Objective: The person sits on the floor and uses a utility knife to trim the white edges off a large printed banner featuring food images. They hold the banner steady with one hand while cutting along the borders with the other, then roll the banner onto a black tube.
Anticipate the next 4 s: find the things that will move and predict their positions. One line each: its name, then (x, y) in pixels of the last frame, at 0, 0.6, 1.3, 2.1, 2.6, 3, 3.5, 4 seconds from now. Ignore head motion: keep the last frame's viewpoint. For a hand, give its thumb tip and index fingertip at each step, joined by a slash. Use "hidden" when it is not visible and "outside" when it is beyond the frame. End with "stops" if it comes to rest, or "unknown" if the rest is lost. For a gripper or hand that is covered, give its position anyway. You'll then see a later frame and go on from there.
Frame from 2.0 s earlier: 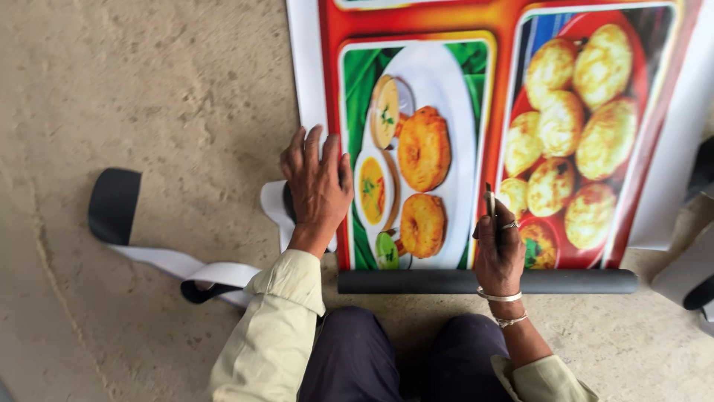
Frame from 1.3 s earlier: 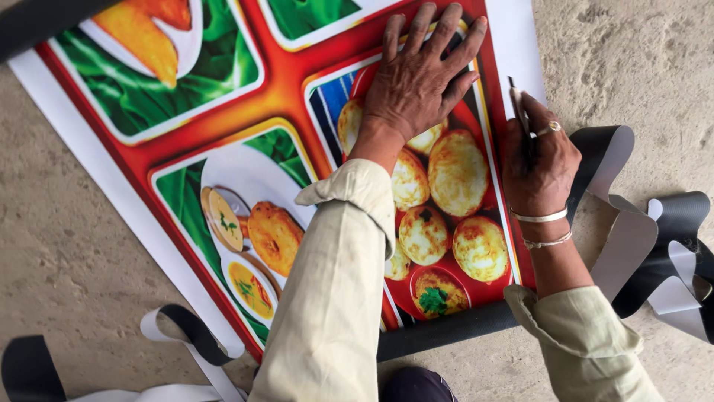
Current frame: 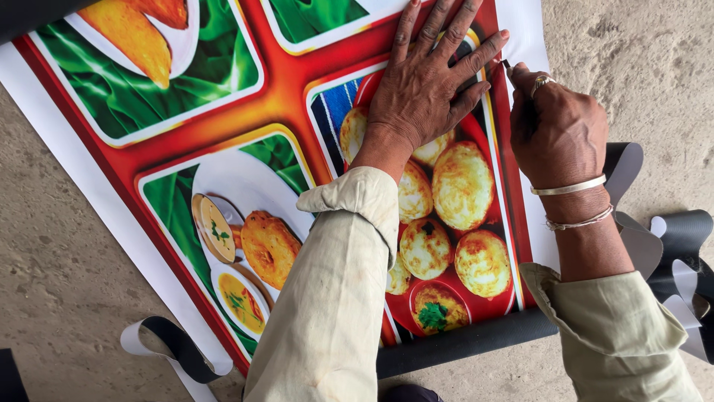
utility knife: (518, 85) (518, 92) (522, 116) (521, 135) (523, 149) (529, 169) (530, 188) (532, 211)
left hand: (489, 79)/(509, 26) (485, 80)/(505, 27) (488, 84)/(515, 41) (488, 91)/(513, 55) stops
right hand: (520, 89)/(511, 79) (521, 99)/(514, 87) (525, 122)/(518, 113) (520, 142)/(517, 130) (524, 158)/(522, 148) (527, 175)/(524, 162) (529, 195)/(527, 180) (529, 217)/(529, 198)

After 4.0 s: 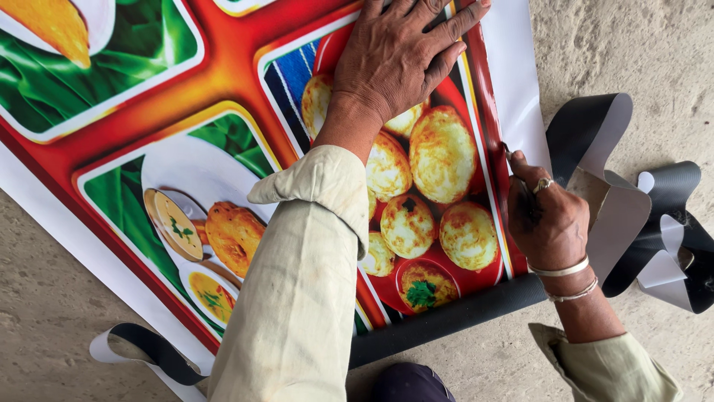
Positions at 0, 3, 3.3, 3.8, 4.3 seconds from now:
utility knife: (517, 174) (544, 294) (543, 243) (500, 78) (497, 59)
left hand: (460, 43)/outside (461, 44)/(454, 28) (460, 43)/outside (460, 42)/outside (461, 42)/outside
right hand: (514, 181)/(512, 160) (541, 295)/(540, 274) (536, 251)/(546, 231) (507, 87)/(502, 64) (503, 69)/(493, 52)

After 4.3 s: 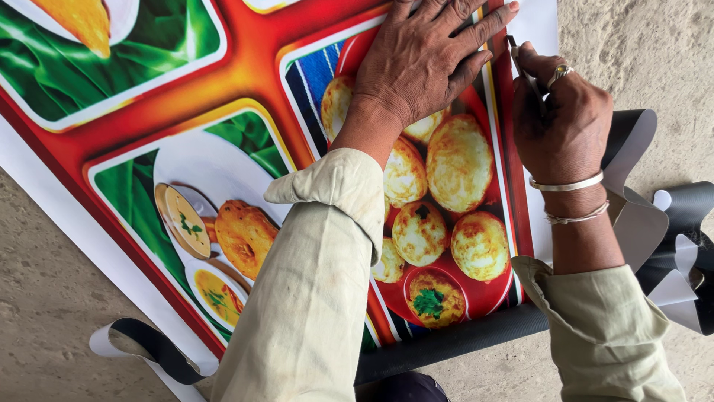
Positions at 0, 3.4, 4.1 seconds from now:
utility knife: (523, 70) (573, 260) (572, 196)
white banner edge strip: (537, 207) (543, 182) (542, 157)
left hand: (486, 51)/outside (485, 69)/(475, 19) (506, 223)/(484, 169)
right hand: (528, 80)/(519, 63) (542, 254)/(566, 263) (578, 205)/(583, 202)

